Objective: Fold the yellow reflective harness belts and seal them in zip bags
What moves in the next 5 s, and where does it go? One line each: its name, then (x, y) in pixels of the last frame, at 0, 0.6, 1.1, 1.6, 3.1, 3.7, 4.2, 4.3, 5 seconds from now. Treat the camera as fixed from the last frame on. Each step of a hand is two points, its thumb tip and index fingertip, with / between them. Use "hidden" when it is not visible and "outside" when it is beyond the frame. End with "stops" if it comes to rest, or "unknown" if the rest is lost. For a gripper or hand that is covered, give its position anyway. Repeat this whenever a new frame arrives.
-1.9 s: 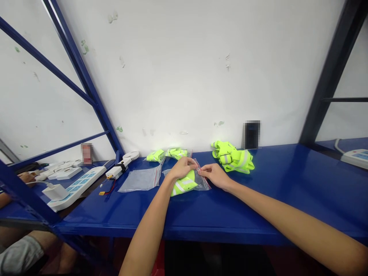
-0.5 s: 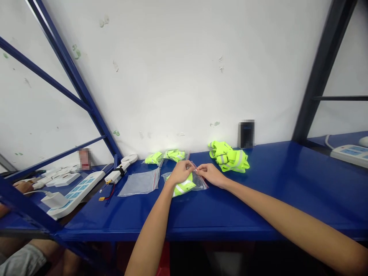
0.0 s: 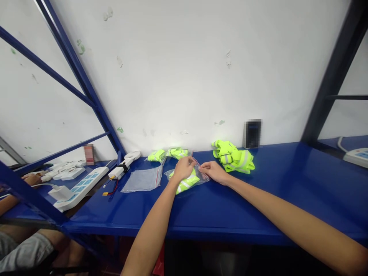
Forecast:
zip bag with folded yellow belt: (189, 180) (188, 180) (191, 183) (200, 151) stops
yellow reflective harness belt: (237, 160) (237, 160) (237, 160) (237, 160) hidden (217, 180) (211, 183) (211, 185) (218, 206)
left hand: (196, 163)/(197, 164) (193, 160)/(194, 161) (198, 162)/(200, 166) (192, 164)/(194, 159) (200, 172)/(205, 173) (201, 173)/(203, 166) (202, 169)/(198, 161) (199, 165)/(195, 158) (202, 169)/(191, 175)
right hand: (199, 170)/(202, 174) (200, 167)/(202, 174) (201, 165)/(201, 172) (208, 141)/(210, 142) unknown

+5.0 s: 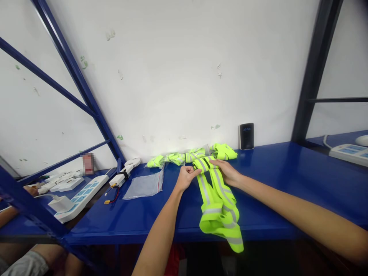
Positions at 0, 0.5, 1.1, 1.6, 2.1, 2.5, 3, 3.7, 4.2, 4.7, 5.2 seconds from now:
yellow reflective harness belt: (217, 202) (214, 204) (214, 210) (210, 214) (214, 217) (211, 215) (212, 211) (213, 214) (219, 215) (222, 214) (226, 216)
left hand: (201, 170)/(191, 176) (194, 164)/(194, 165) (202, 171)/(204, 170) (195, 166)/(196, 163) (200, 168)/(200, 166) (200, 166)/(201, 167) (199, 167)/(202, 165) (202, 166)/(204, 163) (203, 168)/(201, 160) (200, 170)/(196, 158) (205, 171)/(204, 162)
right hand: (209, 161)/(208, 161) (208, 160)/(208, 170) (207, 161)/(209, 164) (205, 165)/(202, 165) (205, 170)/(204, 165) (207, 170)/(206, 168) (207, 169)/(206, 158) (208, 166)/(203, 157) (212, 157)/(201, 164) (210, 170)/(206, 159) (213, 166)/(211, 160)

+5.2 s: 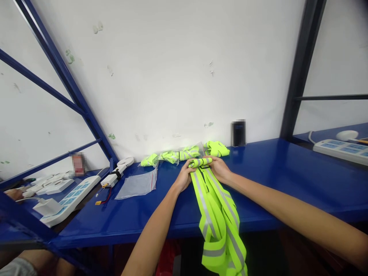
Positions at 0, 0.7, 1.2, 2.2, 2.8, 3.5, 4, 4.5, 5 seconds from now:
yellow reflective harness belt: (217, 211) (197, 207) (193, 198) (197, 175) (196, 177) (200, 166) (197, 170) stops
left hand: (198, 168)/(197, 159) (193, 168)/(189, 157) (192, 163)/(190, 159) (195, 165)/(192, 158) (194, 169)/(193, 155) (195, 165)/(200, 166) (197, 168)/(195, 166) (194, 171)/(191, 159) (197, 166)/(195, 165)
right hand: (206, 163)/(204, 157) (202, 163)/(199, 156) (199, 164)/(200, 155) (201, 162)/(199, 153) (201, 166)/(197, 155) (207, 164)/(202, 155) (208, 171)/(194, 160) (199, 177)/(191, 165) (198, 168)/(195, 171)

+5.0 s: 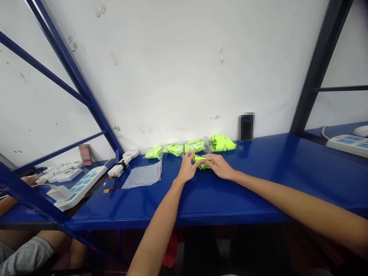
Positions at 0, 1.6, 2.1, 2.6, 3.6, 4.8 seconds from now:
yellow reflective harness belt: (202, 162) (207, 166) (207, 167) (208, 165) (204, 165) (209, 162)
clear zip bag: (143, 176) (143, 176) (143, 176) (143, 176) (143, 176) (177, 173)
left hand: (202, 159)/(200, 159) (202, 162)/(204, 162) (199, 159)/(203, 161) (207, 166)/(205, 161) (195, 161)/(191, 151) (196, 164)/(196, 173)

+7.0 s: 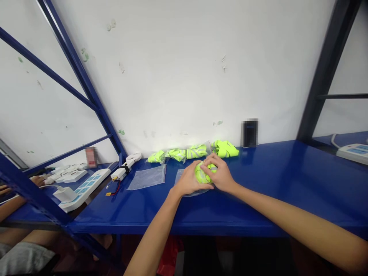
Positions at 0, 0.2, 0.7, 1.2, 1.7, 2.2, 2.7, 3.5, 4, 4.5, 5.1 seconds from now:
yellow reflective harness belt: (204, 173) (208, 171) (204, 172) (204, 177) (203, 174) (190, 167) (189, 174) (192, 180) stops
clear zip bag: (190, 180) (190, 175) (187, 173) (189, 174) (195, 173) (195, 171) (193, 173) (194, 175) (195, 177) stops
left hand: (214, 188)/(206, 165) (216, 183)/(207, 161) (212, 185)/(205, 164) (210, 193)/(207, 164) (211, 189)/(206, 164) (216, 181)/(215, 167) (224, 178)/(220, 157) (198, 157)/(197, 165) (199, 156)/(196, 162) (201, 160)/(200, 161) (202, 159)/(202, 160)
right hand: (203, 166)/(205, 169) (207, 158)/(208, 163) (206, 167)/(201, 157) (209, 181)/(199, 173) (205, 179)/(206, 173) (204, 175)/(203, 170) unknown

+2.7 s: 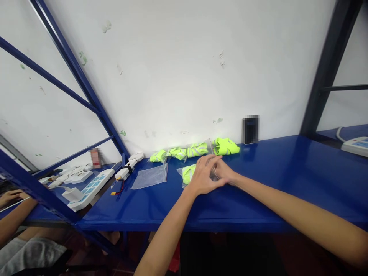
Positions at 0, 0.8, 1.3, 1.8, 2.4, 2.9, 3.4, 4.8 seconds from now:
yellow reflective harness belt: (189, 173) (193, 179) stops
left hand: (224, 177)/(220, 155) (199, 156)/(198, 164) (199, 155)/(197, 160) (201, 159)/(201, 160) (202, 157)/(203, 158) stops

